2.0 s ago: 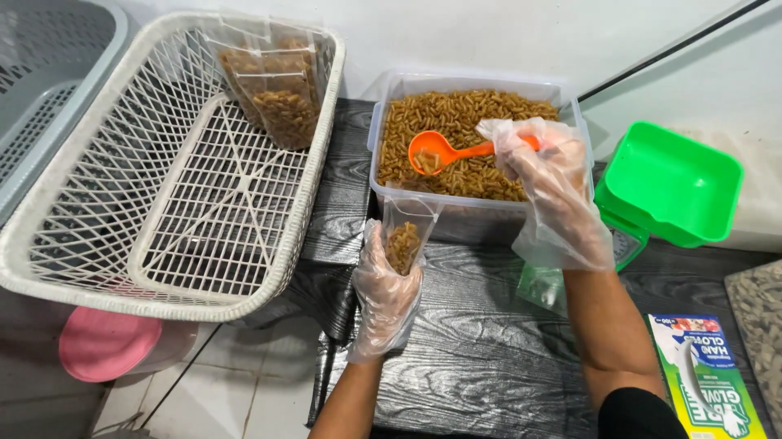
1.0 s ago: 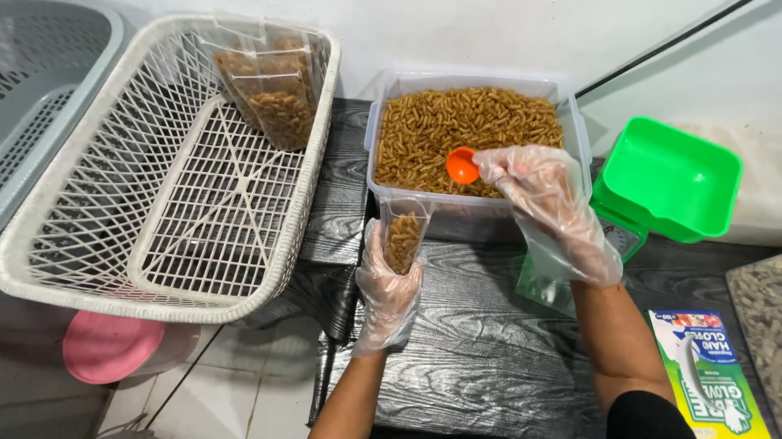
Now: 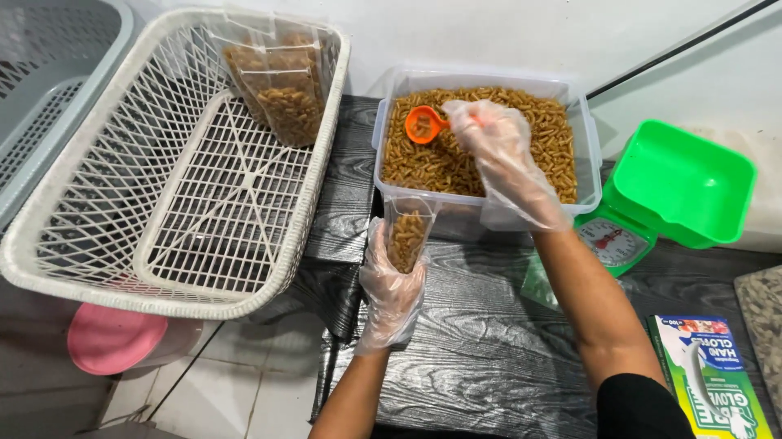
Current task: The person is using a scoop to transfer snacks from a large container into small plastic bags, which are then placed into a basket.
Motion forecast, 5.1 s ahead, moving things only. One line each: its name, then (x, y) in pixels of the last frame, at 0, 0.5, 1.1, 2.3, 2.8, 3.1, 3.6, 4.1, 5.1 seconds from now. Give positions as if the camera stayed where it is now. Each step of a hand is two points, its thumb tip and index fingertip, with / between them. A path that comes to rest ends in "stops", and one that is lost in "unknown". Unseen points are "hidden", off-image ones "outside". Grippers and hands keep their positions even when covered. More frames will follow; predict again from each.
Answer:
orange plastic scoop: (434, 124) (419, 168) (448, 162) (469, 153) (476, 173) stops
small clear plastic bag: (407, 235) (408, 238) (409, 237) (413, 240) (470, 262) (497, 271) (530, 280) (756, 146) (733, 158)
left hand: (431, 251)/(386, 221) (430, 257)/(384, 222) (427, 255)/(382, 222) (436, 257)/(393, 225) (495, 273)/(448, 238) (520, 312)/(474, 239) (551, 325)/(539, 268) (745, 192)/(739, 139) (746, 178)/(727, 141)
right hand: (451, 122)/(448, 133) (442, 164)/(439, 179) (491, 143)/(487, 157) (506, 164)/(496, 163) (507, 283)/(496, 242) (531, 289)/(526, 295) (578, 299)/(569, 291) outside outside

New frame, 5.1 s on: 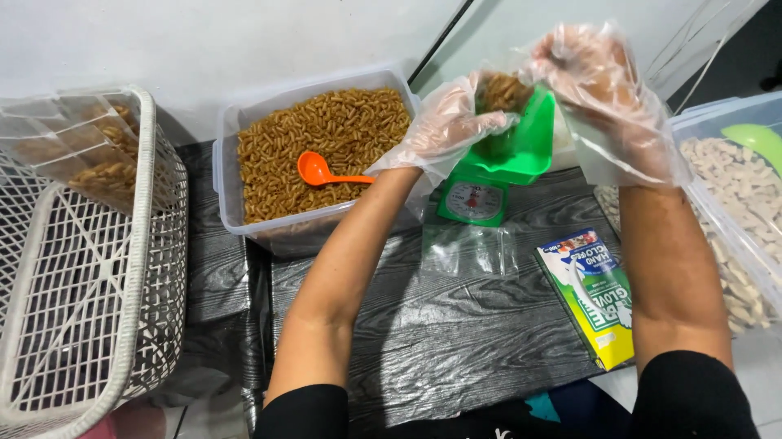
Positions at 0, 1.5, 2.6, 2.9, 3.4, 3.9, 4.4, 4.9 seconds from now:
small clear plastic bag: (502, 104) (425, 186) (499, 108) (499, 108) (497, 105) (471, 118) (346, 276) (341, 281)
left hand: (514, 119)/(499, 89) (415, 224)/(402, 206) (506, 106)/(468, 46) (503, 107)/(466, 46) (501, 107)/(473, 56) (483, 119)/(474, 59) (348, 269)/(343, 245) (332, 268)/(330, 259)
right hand: (541, 60)/(537, 65) (467, 138)/(469, 138) (544, 58)/(560, 21) (538, 68)/(552, 38) (533, 65)/(534, 64) (517, 56)/(522, 81) (354, 246)/(355, 246) (349, 267)/(352, 267)

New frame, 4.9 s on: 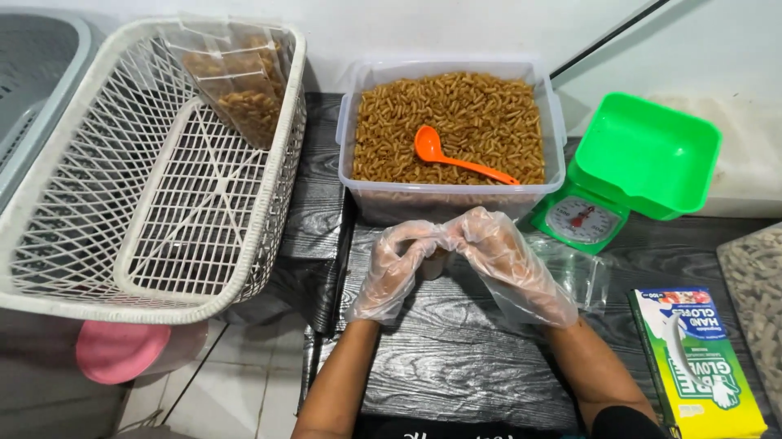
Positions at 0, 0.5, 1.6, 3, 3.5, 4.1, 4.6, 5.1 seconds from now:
small clear plastic bag: (434, 254) (430, 249) (431, 251) (297, 195) (148, 118) (221, 107) (246, 112) (243, 116)
left hand: (432, 238)/(432, 229) (409, 241)/(422, 234) (421, 239)/(421, 239) (244, 228)/(248, 177) (154, 155)/(143, 187) (255, 166)/(271, 140) (270, 150)/(274, 143) (252, 98)/(237, 72)
right hand: (447, 243)/(450, 243) (452, 242)/(460, 245) (441, 236)/(457, 250) (364, 117)/(330, 142) (155, 79)/(157, 64) (217, 79)/(212, 66) (331, 165)/(320, 146) (405, 224)/(395, 208)

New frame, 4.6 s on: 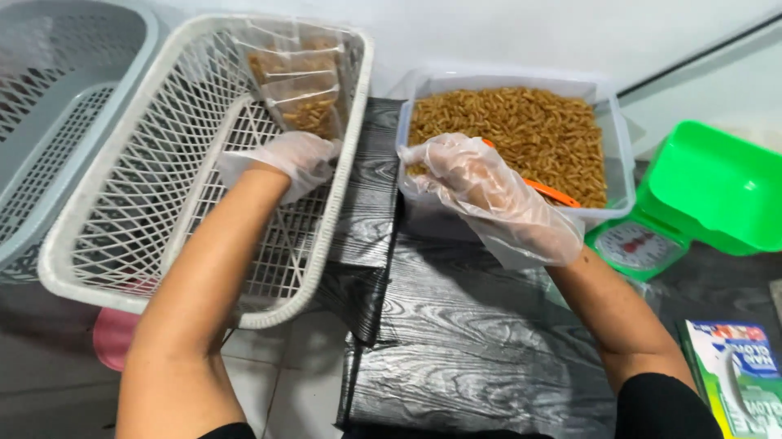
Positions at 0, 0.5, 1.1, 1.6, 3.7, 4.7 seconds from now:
small clear plastic bag: hidden hidden (600, 289) (583, 291) (548, 289) (504, 317)
left hand: (327, 155)/(329, 148) (332, 105)/(317, 78) (604, 325)/(613, 278) (549, 312)/(553, 283) (547, 342)/(547, 283) (568, 367)/(551, 286)
right hand: (412, 180)/(402, 160) (493, 248)/(481, 231) (617, 308)/(621, 291) (622, 295)/(637, 280) (573, 309)/(577, 291) (553, 324)/(542, 318)

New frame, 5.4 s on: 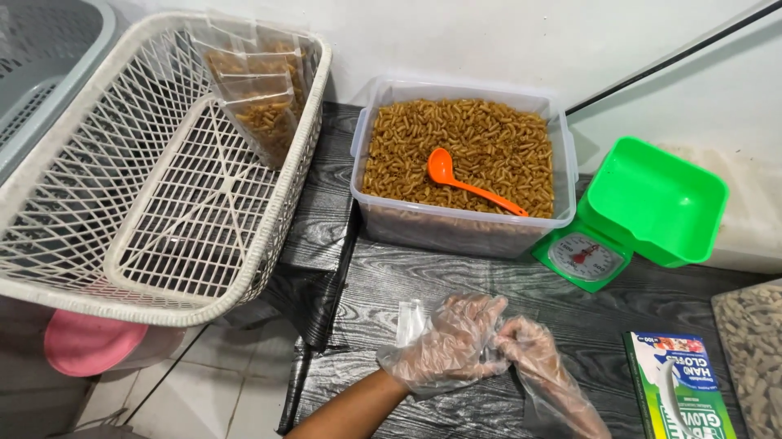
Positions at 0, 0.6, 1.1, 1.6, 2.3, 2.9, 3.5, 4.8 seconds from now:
orange plastic scoop: (452, 182) (452, 182) (452, 182) (452, 182) (452, 182) (452, 180) (485, 158) (461, 183)
small clear plastic bag: (452, 326) (467, 325) (493, 326) (488, 283) (402, 208) (384, 199) (392, 195) (415, 198)
left hand: (502, 362)/(500, 300) (503, 369)/(503, 297) (451, 319)/(501, 298) (483, 322)/(467, 253) (440, 215)/(412, 165) (421, 197)/(360, 140) (426, 202)/(390, 164) (432, 207)/(401, 163)
right hand: (496, 337)/(502, 341) (506, 328)/(503, 341) (536, 327)/(524, 320) (530, 295)/(520, 283) (489, 208)/(491, 172) (486, 186)/(491, 190) (497, 176)/(509, 168) (497, 162)/(483, 171)

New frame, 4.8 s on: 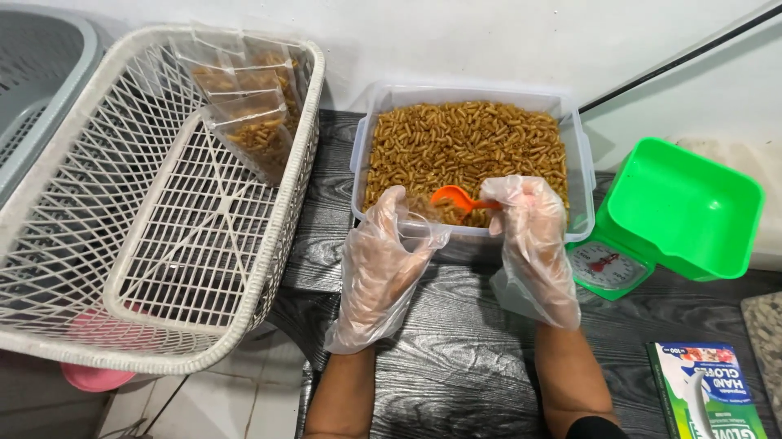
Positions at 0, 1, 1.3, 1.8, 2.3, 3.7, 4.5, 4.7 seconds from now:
orange plastic scoop: (467, 201) (444, 186) (434, 196) (528, 183) (454, 209) (425, 199) (436, 196) (423, 204)
small clear plastic bag: (418, 223) (409, 226) (412, 225) (404, 219) (401, 220) (405, 234) (397, 224) (395, 226)
left hand: (436, 232)/(401, 186) (443, 225)/(387, 178) (443, 222)/(386, 177) (438, 222)/(374, 173) (436, 224)/(373, 173) (439, 218)/(376, 170) (423, 239)/(370, 179) (423, 237)/(380, 186)
right hand: (505, 181)/(490, 190) (529, 230)/(495, 208) (459, 288)/(454, 251) (530, 219)/(515, 206) (472, 197)/(470, 207) (501, 259)/(489, 235) (452, 200)/(446, 204) (455, 194)/(448, 199)

